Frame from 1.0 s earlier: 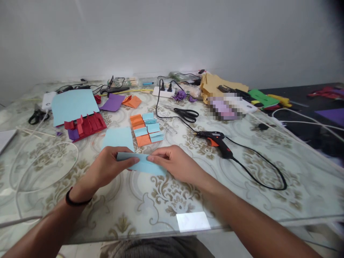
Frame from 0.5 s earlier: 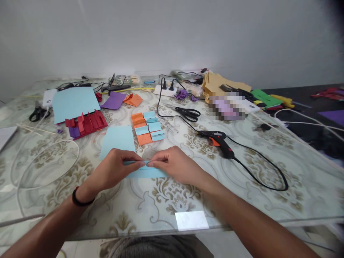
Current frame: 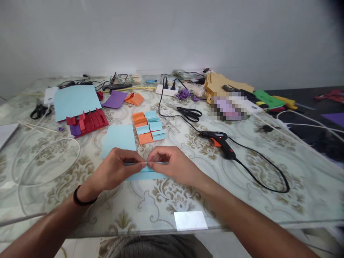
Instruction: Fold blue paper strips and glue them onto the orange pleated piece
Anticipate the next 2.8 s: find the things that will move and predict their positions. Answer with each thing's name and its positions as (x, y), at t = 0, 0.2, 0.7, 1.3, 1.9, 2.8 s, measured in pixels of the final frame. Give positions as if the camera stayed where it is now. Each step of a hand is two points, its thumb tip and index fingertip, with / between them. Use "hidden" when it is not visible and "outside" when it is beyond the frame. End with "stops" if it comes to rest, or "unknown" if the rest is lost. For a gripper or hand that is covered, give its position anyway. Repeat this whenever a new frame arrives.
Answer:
light blue folded paper strip: (145, 172) (145, 174) (141, 166) (145, 157) (144, 177) (147, 169)
left hand: (145, 164)/(145, 169) (145, 167)/(145, 173) (138, 159)/(134, 166) (143, 153)/(138, 160) (149, 165)/(134, 173) (144, 166)/(133, 175)
right hand: (146, 165)/(148, 166) (149, 169)/(150, 168) (152, 159)/(156, 160) (153, 148)/(160, 152) (146, 157)/(152, 164) (150, 161)/(150, 161)

